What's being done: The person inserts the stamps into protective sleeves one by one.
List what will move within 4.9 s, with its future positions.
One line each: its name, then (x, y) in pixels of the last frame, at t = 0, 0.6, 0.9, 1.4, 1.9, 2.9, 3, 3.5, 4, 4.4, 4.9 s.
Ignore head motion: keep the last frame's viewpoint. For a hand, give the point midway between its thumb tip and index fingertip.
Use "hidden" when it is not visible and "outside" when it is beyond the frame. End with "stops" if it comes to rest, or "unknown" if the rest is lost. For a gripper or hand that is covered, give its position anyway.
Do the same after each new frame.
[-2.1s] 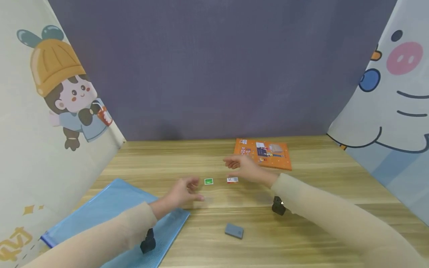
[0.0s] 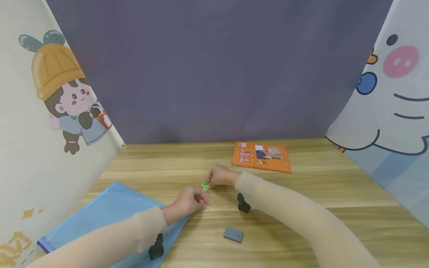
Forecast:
green stamp: (206, 186) (209, 180) (214, 172) (218, 161) (223, 152) stops
clear protective sleeve: (207, 204) (208, 196) (207, 185) (208, 170) (212, 158) (214, 151) (213, 151) (216, 152) (217, 153) (219, 154) (220, 152)
left hand: (208, 208) (207, 195) (205, 184) (206, 170) (211, 159) (216, 154) (215, 153) (216, 153) (217, 153) stops
right hand: (210, 188) (212, 182) (217, 174) (222, 161) (228, 153) (227, 149) (227, 149) (226, 151) (225, 153) (225, 154) (227, 150)

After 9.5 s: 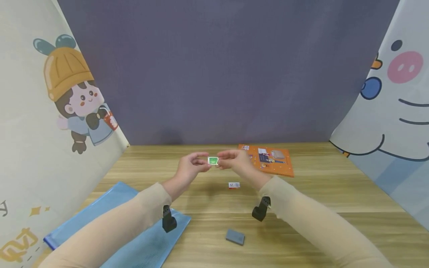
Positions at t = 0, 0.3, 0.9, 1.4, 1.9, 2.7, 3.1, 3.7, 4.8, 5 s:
green stamp: (213, 161) (211, 165) (207, 174) (205, 181) (205, 188) (203, 190) stops
clear protective sleeve: (213, 161) (211, 165) (207, 174) (205, 181) (205, 188) (203, 191) stops
left hand: (211, 161) (209, 166) (204, 175) (202, 184) (202, 191) (201, 193) (201, 193) (204, 186) (233, 202) (235, 204)
right hand: (219, 160) (217, 164) (212, 172) (210, 182) (211, 188) (209, 192) (209, 191) (217, 179) (238, 185) (239, 186)

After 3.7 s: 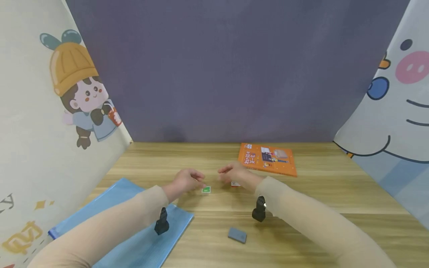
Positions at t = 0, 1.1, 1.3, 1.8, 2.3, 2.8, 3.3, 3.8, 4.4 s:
white and red stamp: (235, 184) (235, 184) (237, 183) (238, 183) (238, 181) (239, 170) (241, 162) (245, 153) (244, 149)
clear protective sleeve: (238, 205) (238, 205) (238, 205) (239, 205) (239, 206) (237, 197) (234, 180) (230, 168) (229, 157)
left hand: (207, 184) (235, 200) (237, 202) (237, 208) (237, 210) (236, 197) (232, 179) (229, 166) (229, 158)
right hand: (220, 177) (241, 184) (241, 184) (242, 186) (240, 183) (242, 170) (244, 162) (248, 156) (246, 151)

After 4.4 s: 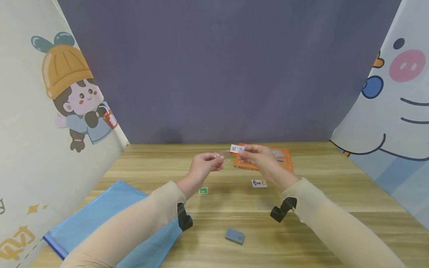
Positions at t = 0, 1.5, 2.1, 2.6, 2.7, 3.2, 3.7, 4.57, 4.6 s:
white and red stamp: (237, 150) (234, 154) (233, 156) (234, 157) (233, 157) stops
right hand: (242, 152) (238, 157) stops

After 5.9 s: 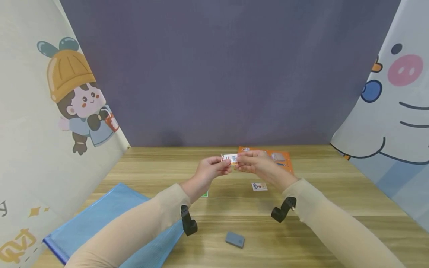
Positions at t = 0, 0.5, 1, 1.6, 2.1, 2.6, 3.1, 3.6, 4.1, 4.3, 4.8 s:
white and red stamp: (231, 159) (232, 158) (231, 159) (232, 158) (231, 159) (230, 159) (231, 160) (229, 160) (230, 162) (230, 164) (233, 170)
clear protective sleeve: (229, 159) (228, 159) (229, 159) (229, 159) (229, 160) (230, 160) (230, 160) (229, 160) (230, 162) (230, 164) (233, 170)
left hand: (232, 162) (227, 160) (226, 161) (227, 162) (227, 162) (227, 162) (227, 162) (226, 163) (226, 164) (227, 165) (230, 171)
right hand: (238, 160) (238, 158) (239, 159) (239, 158) (238, 158) (238, 159) (238, 159) (238, 160) (237, 159) (237, 162) (240, 169)

